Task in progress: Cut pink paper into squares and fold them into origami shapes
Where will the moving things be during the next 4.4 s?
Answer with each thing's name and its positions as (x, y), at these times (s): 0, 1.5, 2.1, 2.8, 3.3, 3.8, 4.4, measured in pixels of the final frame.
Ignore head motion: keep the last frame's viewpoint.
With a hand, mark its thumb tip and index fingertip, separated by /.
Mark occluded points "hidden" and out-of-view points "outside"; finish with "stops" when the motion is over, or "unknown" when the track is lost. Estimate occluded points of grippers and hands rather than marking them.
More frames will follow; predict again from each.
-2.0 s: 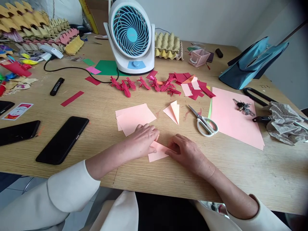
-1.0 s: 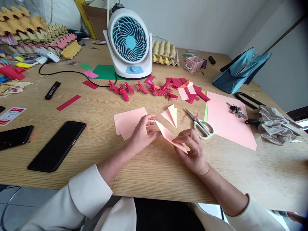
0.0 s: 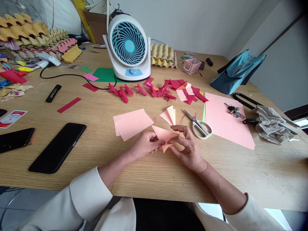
pink folded paper triangle: (165, 137) (166, 138) (167, 138) (174, 136) (174, 133) (168, 134) (166, 142)
left hand: (168, 142)/(163, 146) (162, 134)/(160, 137) (161, 133)/(157, 137) (164, 135)/(160, 141) (162, 139)/(159, 141) (168, 144)/(164, 148) (164, 140)/(167, 136)
right hand: (170, 145)/(169, 144) (166, 143)/(172, 145) (167, 143)/(172, 137) (168, 139)/(172, 144) (170, 138)/(172, 141) (170, 138)/(173, 140) (167, 143)/(171, 147)

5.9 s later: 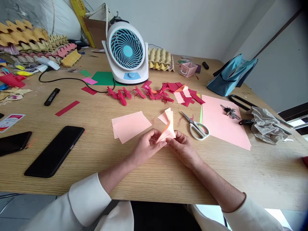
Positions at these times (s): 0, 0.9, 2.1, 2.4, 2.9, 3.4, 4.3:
pink folded paper triangle: (167, 133) (164, 136) (164, 141) (164, 141) (165, 145) (162, 137) (163, 138)
left hand: (166, 141)/(162, 137) (158, 142)/(156, 145) (164, 144)/(161, 144) (165, 144)/(157, 150) (163, 146)/(156, 151) (164, 140)/(157, 146) (164, 141)/(159, 146)
right hand: (168, 139)/(170, 141) (166, 141)/(167, 142) (164, 143)/(166, 145) (164, 142)/(166, 145) (172, 135)/(173, 138) (163, 144)/(165, 145) (165, 141)/(167, 144)

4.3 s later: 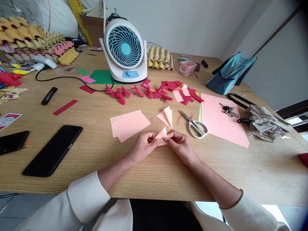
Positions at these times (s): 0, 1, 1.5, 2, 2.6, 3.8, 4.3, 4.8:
pink folded paper triangle: (162, 136) (161, 135) (159, 134) (160, 133) (162, 133) (171, 139) (152, 121) (146, 121)
left hand: (163, 140)/(158, 144) (163, 139)/(156, 144) (161, 137)/(155, 143) (163, 138)/(160, 141) (162, 141)/(154, 146) (159, 142)/(155, 146) (148, 130)/(146, 129) (142, 125)/(137, 123)
right hand: (164, 139)/(166, 142) (163, 139)/(165, 144) (162, 140)/(166, 144) (163, 140)/(168, 144) (162, 141)/(166, 145) (171, 131)/(172, 134) (172, 122)/(174, 119) (169, 121)/(171, 122)

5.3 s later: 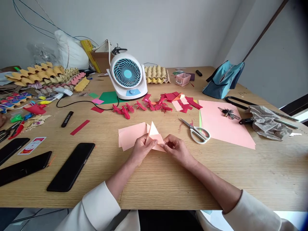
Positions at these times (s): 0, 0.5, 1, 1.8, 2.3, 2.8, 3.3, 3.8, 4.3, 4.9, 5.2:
pink folded paper triangle: (156, 137) (156, 140) (157, 150) (159, 143) (158, 153) (164, 145) (161, 144) (161, 145) (160, 146) (161, 149) (160, 150)
left hand: (159, 140)/(157, 140) (155, 138)/(149, 145) (160, 145)/(157, 146) (157, 140)/(155, 142) (161, 146)/(163, 144) (160, 143)/(159, 145) stops
right hand: (160, 144)/(164, 147) (159, 145)/(163, 148) (158, 149)/(162, 154) (159, 145)/(165, 149) (162, 148)/(159, 140) (165, 140)/(168, 141) (161, 144)/(166, 144) (161, 145)/(165, 145) (161, 145)/(165, 144) (163, 144)/(164, 144) (164, 147)/(163, 146)

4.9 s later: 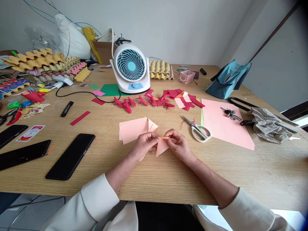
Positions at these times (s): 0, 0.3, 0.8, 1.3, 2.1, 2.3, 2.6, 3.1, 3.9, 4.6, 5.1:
pink folded paper triangle: (162, 144) (161, 145) (161, 145) (162, 145) (158, 132) (160, 131) (161, 132) (162, 132) (163, 134) stops
left hand: (162, 138)/(160, 140) (161, 137)/(159, 140) (161, 137)/(160, 140) (165, 141)/(163, 138) (157, 133)/(155, 128) (158, 133)/(156, 127) (159, 134)/(158, 129) (163, 136)/(158, 142) (162, 136)/(160, 141) stops
right hand: (165, 139)/(165, 139) (165, 142)/(164, 141) (165, 142)/(163, 145) (166, 141)/(163, 142) (162, 139)/(162, 140) (158, 142)/(161, 148) (158, 143)/(162, 149) (159, 144)/(164, 149) (160, 141)/(163, 146) stops

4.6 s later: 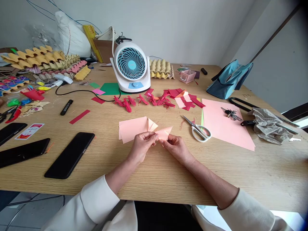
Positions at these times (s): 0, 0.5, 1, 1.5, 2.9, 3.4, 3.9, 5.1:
right hand: (159, 142)/(163, 146) (159, 143)/(162, 145) (163, 137)/(164, 139) (162, 138)/(164, 140) (162, 141)/(165, 142) (163, 139)/(165, 139) (166, 135)/(168, 138) (167, 135)/(169, 140)

